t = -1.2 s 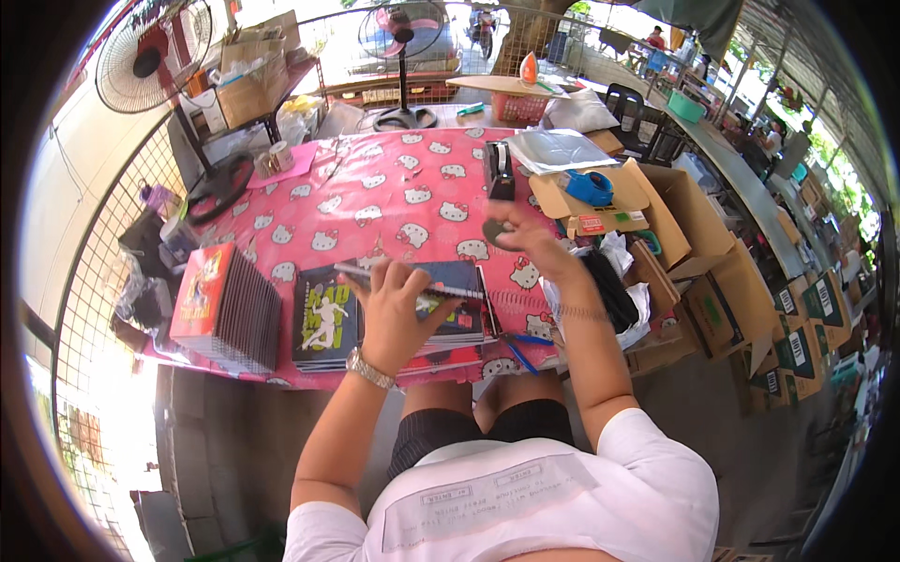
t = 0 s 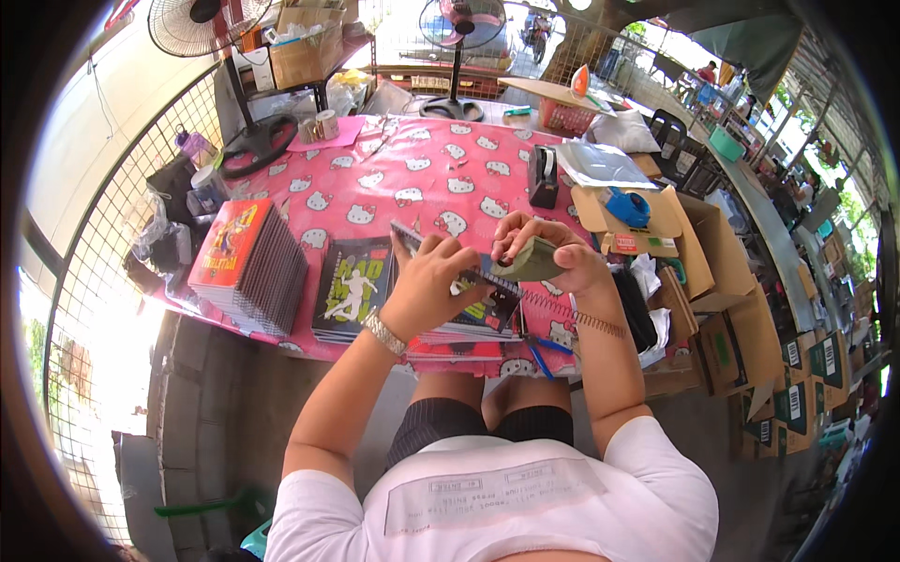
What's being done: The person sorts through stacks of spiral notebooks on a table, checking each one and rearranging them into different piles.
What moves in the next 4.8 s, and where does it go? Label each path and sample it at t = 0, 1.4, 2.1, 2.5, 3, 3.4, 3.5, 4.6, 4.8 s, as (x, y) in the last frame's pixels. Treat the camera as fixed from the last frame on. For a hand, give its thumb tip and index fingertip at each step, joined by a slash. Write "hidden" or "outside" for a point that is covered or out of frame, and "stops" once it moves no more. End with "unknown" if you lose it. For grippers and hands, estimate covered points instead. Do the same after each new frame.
black spiral notebook with green badminton cover: (457, 278) (467, 292) (464, 284) (454, 283) (459, 252) (458, 249) (460, 248) (349, 282) (357, 282)
olive green rubber pad: (532, 261) (480, 242) (459, 226) (466, 235) (539, 289) stops
blue-handled pliers: (541, 351) (541, 351) (541, 351) (541, 351) (538, 353) (481, 300) (449, 285) (553, 351) (553, 351)
left hand: (480, 293)/(471, 268) (457, 281)/(439, 250) (431, 257)/(423, 242) (435, 251)/(423, 238) (417, 235)/(406, 239) (419, 241)/(412, 242) (418, 246)/(415, 245) (343, 264)/(323, 249) (339, 266)/(329, 279)
right hand: (533, 265)/(504, 260) (476, 235)/(455, 225) (465, 221)/(438, 217) (486, 239)/(489, 235) (536, 358)/(547, 335) (476, 306)/(488, 269) (447, 297)/(458, 257) (546, 323)/(556, 308) (448, 344)/(442, 330)

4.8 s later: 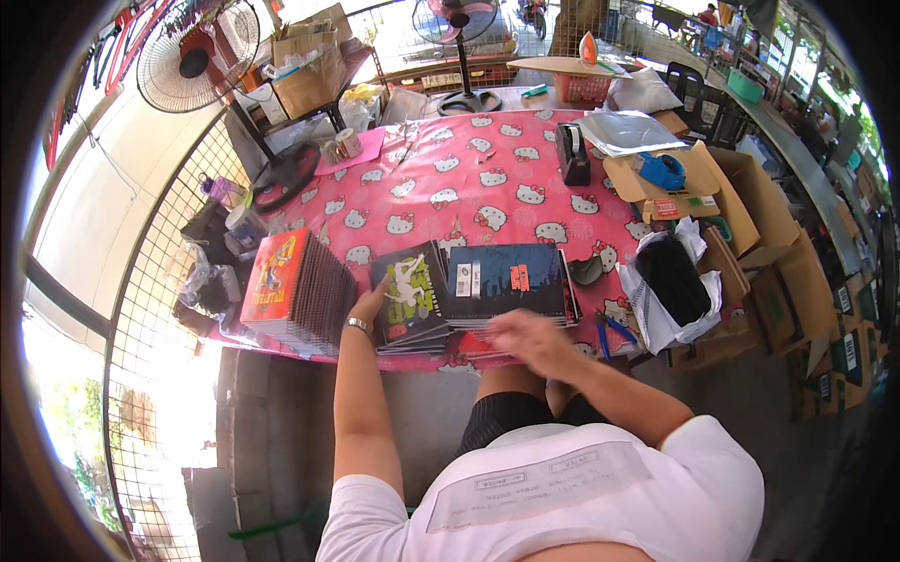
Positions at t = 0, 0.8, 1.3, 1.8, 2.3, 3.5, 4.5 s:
black spiral notebook with green badminton cover: (409, 289) (404, 338) (402, 339) (542, 271) (537, 259) (241, 249) (259, 248)
stack of black and green notebooks: (412, 302) (414, 347) (482, 314) (601, 231) (578, 214) (249, 259) (275, 257)
left hand: (389, 277)/(381, 291) (382, 346)/(387, 342) (366, 364)/(361, 331) (502, 268)/(477, 224) (514, 257)/(497, 222) (225, 245)/(237, 262) (253, 222)/(245, 206)
right hand: (505, 340)/(498, 326) (458, 354)/(447, 366) (461, 370)/(468, 285) (568, 280)/(596, 196) (559, 257)/(580, 181) (253, 253)/(290, 260) (640, 281)/(647, 269)

